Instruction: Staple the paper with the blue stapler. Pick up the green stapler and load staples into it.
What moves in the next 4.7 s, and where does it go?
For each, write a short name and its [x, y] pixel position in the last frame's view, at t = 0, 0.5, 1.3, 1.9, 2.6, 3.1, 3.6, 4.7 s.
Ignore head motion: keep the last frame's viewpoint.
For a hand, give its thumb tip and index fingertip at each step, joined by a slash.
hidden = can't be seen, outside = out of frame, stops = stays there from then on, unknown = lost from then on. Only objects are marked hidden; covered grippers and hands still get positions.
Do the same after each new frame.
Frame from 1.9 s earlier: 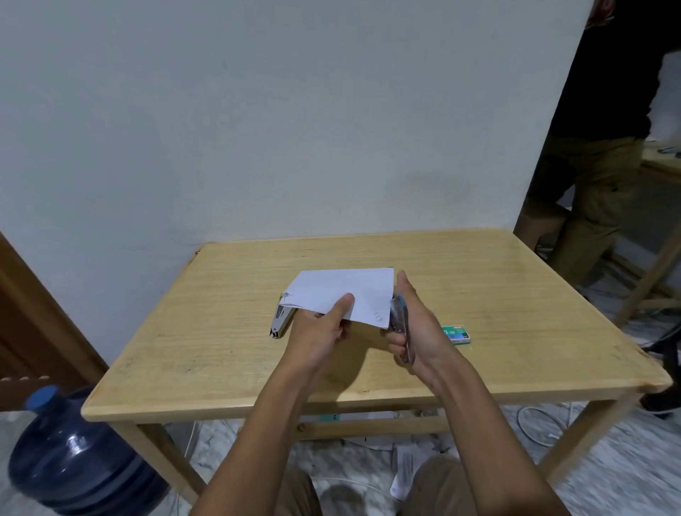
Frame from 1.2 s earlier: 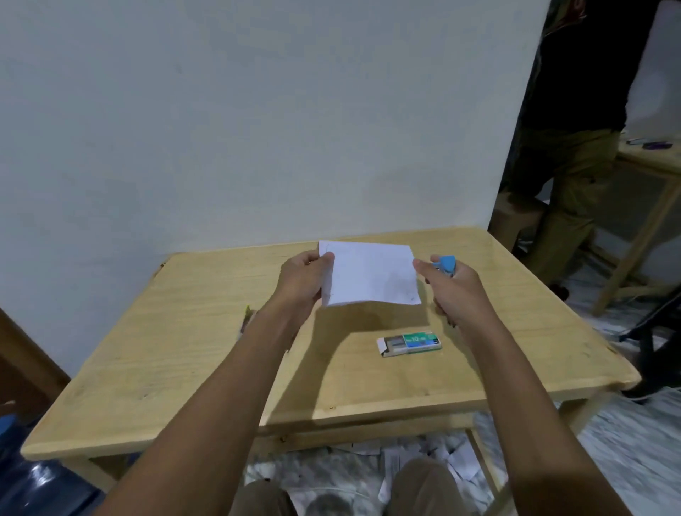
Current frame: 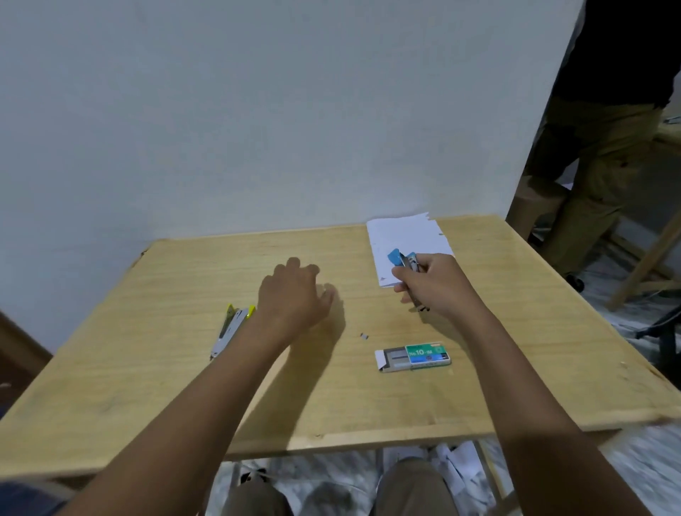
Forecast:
blue stapler: [408, 272] [335, 263] [335, 247] stops
green stapler: [279, 315] [279, 315] [283, 309] [288, 312] [281, 324] [298, 354] [283, 401] [261, 385]
left hand: [331, 285]/[315, 268] [289, 321]/[285, 330] [291, 307]/[273, 284] [296, 323]/[281, 298] [288, 329]/[288, 332] [274, 340]/[290, 346] [289, 350]/[312, 373] [268, 330]/[286, 354]
right hand: [397, 267]/[394, 271] [334, 265]/[345, 263] [315, 248]/[327, 273] [306, 292]/[294, 315] [307, 297]/[291, 310] [360, 292]/[346, 308] [309, 293]/[299, 321] [278, 362]/[279, 367]

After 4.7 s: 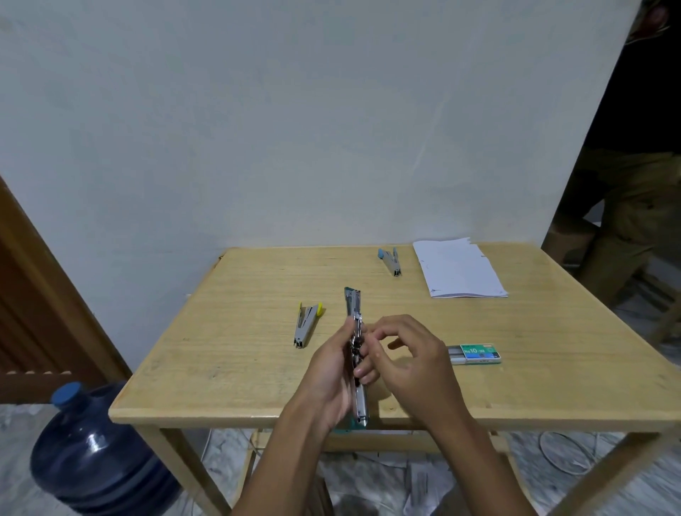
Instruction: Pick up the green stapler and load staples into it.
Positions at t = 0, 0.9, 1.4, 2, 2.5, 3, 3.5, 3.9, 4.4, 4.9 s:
green stapler: [356, 356] [378, 324] [353, 343] [362, 353] stops
small strip of staples: hidden hidden hidden hidden hidden hidden hidden hidden [446, 337] [379, 320]
left hand: [357, 316]/[373, 336] [380, 319]/[376, 337] [363, 308]/[368, 326] [366, 320]/[376, 331] stops
right hand: [370, 340]/[372, 342] [398, 329]/[368, 321] [408, 336]/[416, 313] [426, 310]/[412, 316] [449, 347]/[446, 353] [452, 350]/[449, 356] [455, 352]/[454, 356] [449, 354]/[451, 353] [449, 340]/[447, 339] [379, 319]/[379, 313]

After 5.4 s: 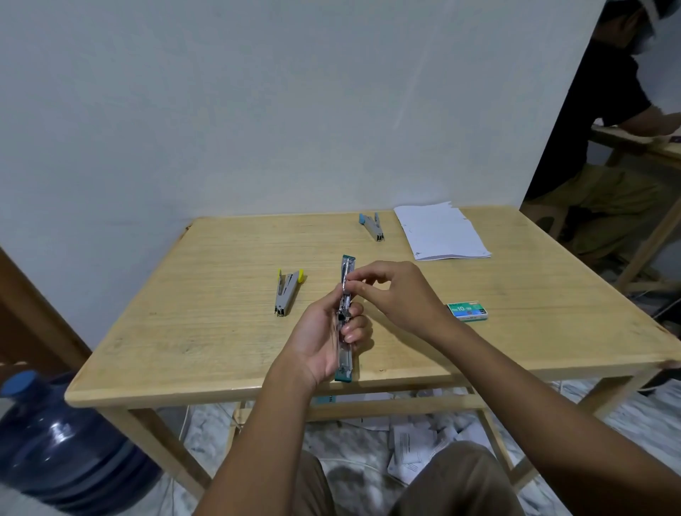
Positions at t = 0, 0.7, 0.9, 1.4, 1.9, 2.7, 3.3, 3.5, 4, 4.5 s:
left hand: [349, 282]/[352, 313] [345, 287]/[360, 301] [344, 285]/[362, 294] [345, 284]/[355, 306] [341, 285]/[360, 297] [342, 285]/[350, 304] [344, 286]/[355, 301] [344, 285]/[356, 303] [341, 286]/[365, 285] [340, 284]/[360, 284]
right hand: [349, 285]/[346, 280] [351, 297]/[343, 299] [354, 301]/[346, 295] [351, 283]/[350, 264] [347, 297]/[343, 291] [346, 278]/[340, 280] [348, 279]/[344, 284] [348, 272]/[345, 274] [338, 314]/[342, 307] [367, 338]/[363, 321]

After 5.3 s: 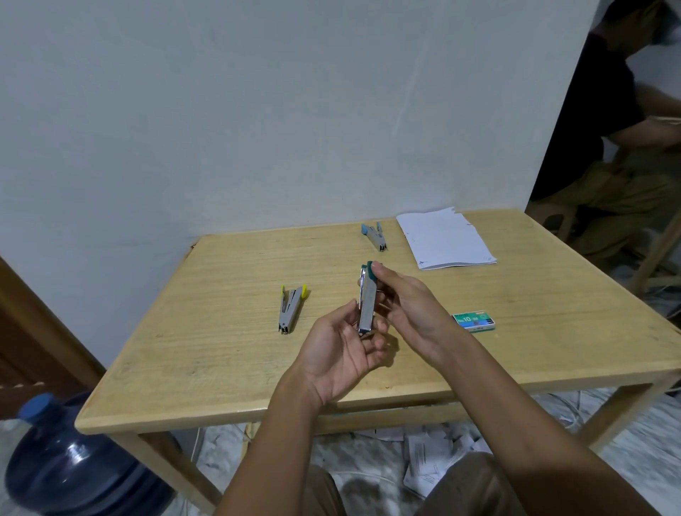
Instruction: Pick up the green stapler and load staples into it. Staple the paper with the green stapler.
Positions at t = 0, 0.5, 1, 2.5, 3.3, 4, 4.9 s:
white paper sheets: [445, 238] [445, 238] [445, 238] [429, 193] [353, 224] [345, 252] [345, 300]
green stapler: [367, 300] [392, 290] [524, 266] [516, 223] [458, 252] [436, 276] [440, 255]
left hand: [364, 300]/[388, 309] [361, 302]/[389, 307] [436, 230]/[413, 233] [384, 207]/[384, 195] [343, 225]/[358, 215] [329, 223]/[343, 230] [353, 257]/[355, 272]
right hand: [371, 265]/[359, 280] [401, 253]/[384, 267] [508, 220]/[503, 246] [474, 203]/[493, 219] [416, 228]/[413, 236] [391, 286]/[389, 283] [402, 249]/[405, 256]

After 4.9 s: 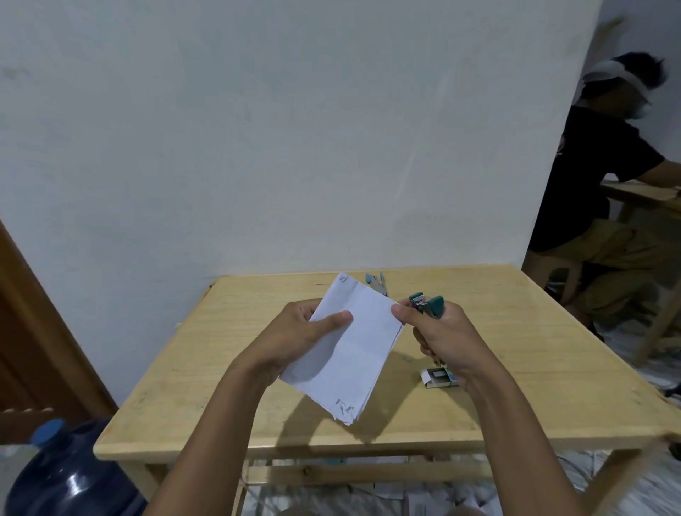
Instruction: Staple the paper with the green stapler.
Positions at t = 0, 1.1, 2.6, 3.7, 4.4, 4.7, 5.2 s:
white paper sheets: [343, 348] [318, 286] [335, 292] [378, 337] [428, 286] [443, 286] [442, 282]
green stapler: [428, 313] [397, 359] [387, 359] [451, 319] [495, 286] [510, 267] [513, 269]
left hand: [351, 311]/[352, 324] [353, 308]/[362, 334] [352, 315]/[361, 341] [341, 340]/[344, 348] [423, 302]/[400, 280] [435, 293]/[423, 287] [456, 297]/[429, 299]
right hand: [394, 305]/[397, 312] [387, 316]/[371, 333] [372, 324]/[367, 333] [422, 322]/[441, 334] [465, 286]/[479, 301] [484, 266]/[491, 281] [488, 269]/[495, 287]

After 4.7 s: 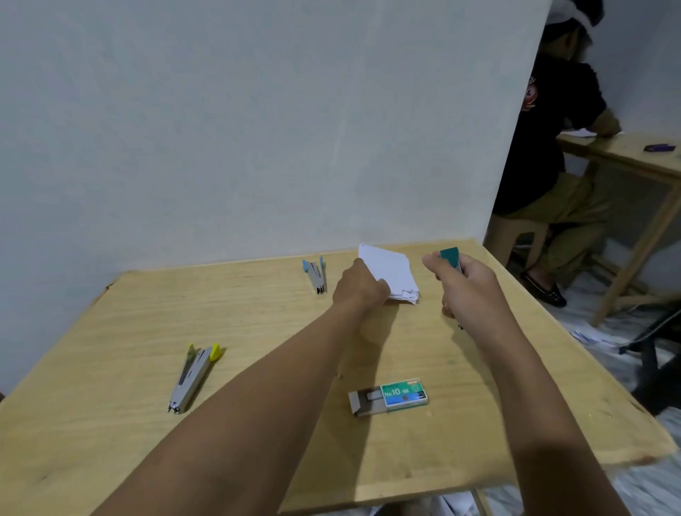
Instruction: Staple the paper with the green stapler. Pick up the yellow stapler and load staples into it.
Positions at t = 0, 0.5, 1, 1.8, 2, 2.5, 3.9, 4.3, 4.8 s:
green stapler: [451, 268] [456, 269] [417, 310] [256, 305] [253, 290] [244, 292] stops
yellow stapler: [193, 378] [193, 378] [193, 378] [193, 378] [193, 378] [193, 378] [220, 362] stops
left hand: [380, 283]/[367, 275] [405, 285]/[376, 288] [344, 290]/[322, 276] [210, 353]/[207, 366] [210, 351]/[207, 364] [209, 349]/[205, 368] [217, 372]/[222, 357] [218, 370]/[223, 355] [226, 376]/[216, 394]
right hand: [429, 254]/[439, 274] [435, 257]/[444, 280] [410, 285]/[407, 299] [281, 298]/[295, 308] [272, 285]/[290, 294] [279, 304]/[284, 310] [233, 348]/[229, 335] [247, 346]/[230, 335] [235, 343]/[222, 332]

